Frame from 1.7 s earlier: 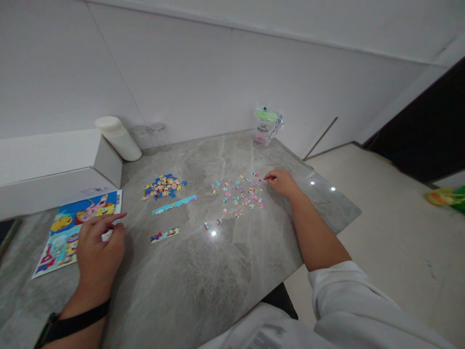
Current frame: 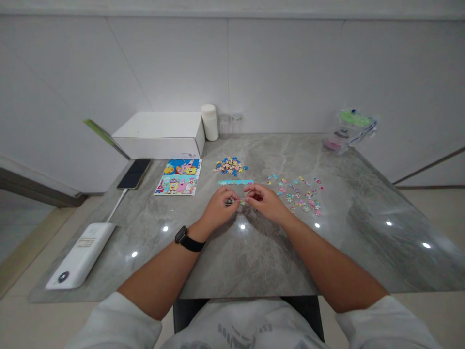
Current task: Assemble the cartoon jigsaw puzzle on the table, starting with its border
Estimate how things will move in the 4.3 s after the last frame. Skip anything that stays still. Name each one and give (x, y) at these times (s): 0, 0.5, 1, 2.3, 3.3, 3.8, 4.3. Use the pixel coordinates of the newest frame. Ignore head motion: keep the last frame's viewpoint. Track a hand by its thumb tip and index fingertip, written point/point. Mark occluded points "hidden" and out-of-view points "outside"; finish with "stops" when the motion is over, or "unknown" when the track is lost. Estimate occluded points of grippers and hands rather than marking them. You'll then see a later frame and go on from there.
left hand: (238, 200)/(238, 202) (237, 198)/(237, 200) (228, 195)/(234, 191) (244, 212)/(248, 207) (205, 179)/(208, 175) (209, 181)/(211, 177) (213, 183)/(216, 180)
right hand: (246, 199)/(243, 192) (245, 201)/(240, 196) (246, 207)/(245, 207) (275, 201)/(272, 201) (271, 211)/(268, 208) (303, 185)/(299, 184) (312, 186)/(310, 185)

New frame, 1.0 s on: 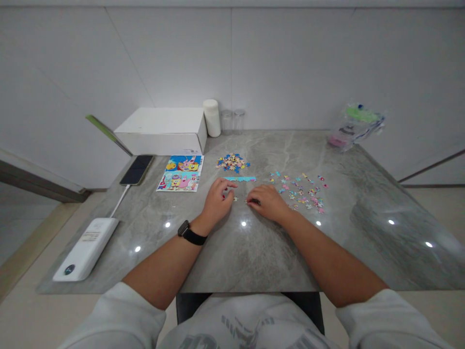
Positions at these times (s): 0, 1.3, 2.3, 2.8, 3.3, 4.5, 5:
left hand: (231, 191)/(237, 188) (246, 209)/(250, 204) (207, 175)/(210, 172) (212, 177)/(214, 173) (216, 179)/(218, 176) (218, 181)/(222, 178) (219, 182)/(223, 179)
right hand: (249, 204)/(248, 204) (278, 199)/(274, 198) (273, 208)/(271, 206) (306, 182)/(303, 181) (316, 184)/(313, 182) (328, 196)/(318, 194) (315, 194)/(313, 190)

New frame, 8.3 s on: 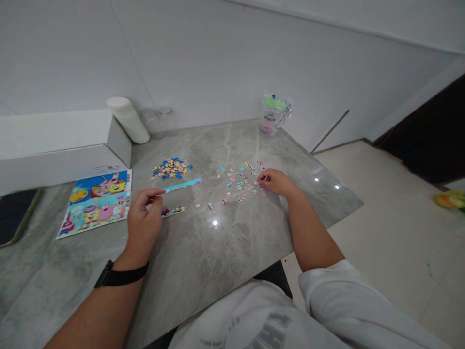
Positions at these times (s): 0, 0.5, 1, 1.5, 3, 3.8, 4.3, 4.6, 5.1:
pink puzzle piece: hidden hidden (262, 187) (226, 171) (214, 194) stops
left hand: (159, 198)/(163, 193) (160, 198)/(162, 191) (159, 197)/(160, 190) (159, 197)/(162, 191) (207, 224)/(210, 211) (206, 224)/(210, 216) (207, 225)/(211, 216) (200, 217)/(204, 214) (186, 206)/(187, 206)
right hand: (261, 182)/(257, 182) (260, 176)/(259, 172) (264, 189)/(263, 189) (225, 174)/(227, 171) (216, 193)/(215, 192) (238, 171)/(235, 171) (247, 176)/(245, 175) (255, 178)/(255, 180) (243, 199)/(240, 195)

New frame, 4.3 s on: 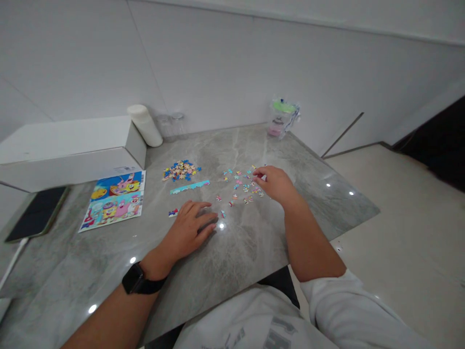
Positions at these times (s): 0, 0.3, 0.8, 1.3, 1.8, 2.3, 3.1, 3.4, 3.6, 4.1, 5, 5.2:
pink and yellow puzzle piece: hidden hidden (247, 197) (250, 194) (245, 198) (236, 197) (210, 202) (210, 202) (210, 202) (210, 202) hidden hidden
pink patterned edge puzzle piece: hidden hidden hidden hidden hidden hidden hidden (251, 193) (251, 193) (248, 193) (213, 196) (214, 199)
left hand: (214, 225)/(218, 217) (207, 218)/(211, 214) (194, 206)/(195, 206) (187, 203)/(186, 200) (193, 208)/(195, 200) (207, 217)/(209, 206) (201, 209)/(201, 202) (201, 208)/(201, 203) (201, 208)/(201, 203) (200, 210)/(202, 204) (209, 217)/(213, 209) (210, 218)/(213, 207)
right hand: (254, 178)/(253, 178) (262, 181)/(262, 183) (250, 202)/(247, 198) (253, 202)/(249, 197) (248, 203)/(244, 200) (238, 200)/(237, 200) (228, 191)/(226, 189) (253, 196)/(250, 194) (254, 198)/(251, 196) (250, 197)/(247, 197) (216, 197)/(213, 196) (217, 197)/(213, 197)

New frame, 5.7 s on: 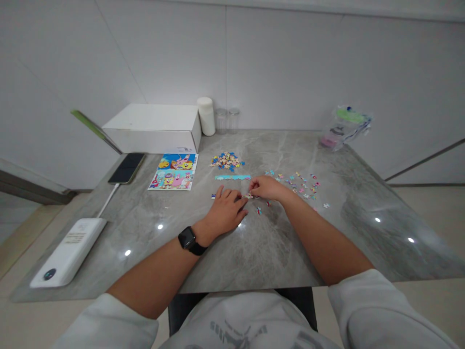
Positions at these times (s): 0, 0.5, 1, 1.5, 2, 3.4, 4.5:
left hand: (247, 212)/(249, 202) (247, 212)/(249, 202) (247, 213)/(248, 202) (247, 213)/(249, 202) (247, 212)/(249, 201) (239, 199)/(240, 191) (241, 200)/(239, 195)

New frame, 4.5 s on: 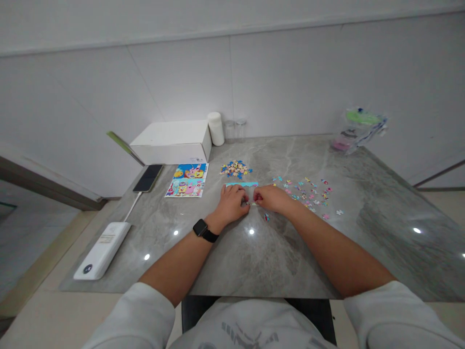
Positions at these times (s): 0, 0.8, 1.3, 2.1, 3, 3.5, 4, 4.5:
multicolored puzzle piece: hidden hidden hidden hidden (315, 207) (312, 206) (282, 178) (263, 198)
left hand: (249, 206)/(247, 202) (248, 207)/(251, 209) (249, 207)/(250, 208) (252, 198)/(256, 197) (239, 204)/(240, 205) (239, 204)/(242, 205) (235, 192)/(243, 181) (249, 209)/(254, 203)
right hand: (258, 201)/(255, 201) (258, 202)/(255, 202) (258, 202)/(255, 200) (330, 192)/(328, 192) (316, 211)/(316, 209) (312, 213)/(314, 210) (281, 182)/(281, 181) (267, 198)/(264, 197)

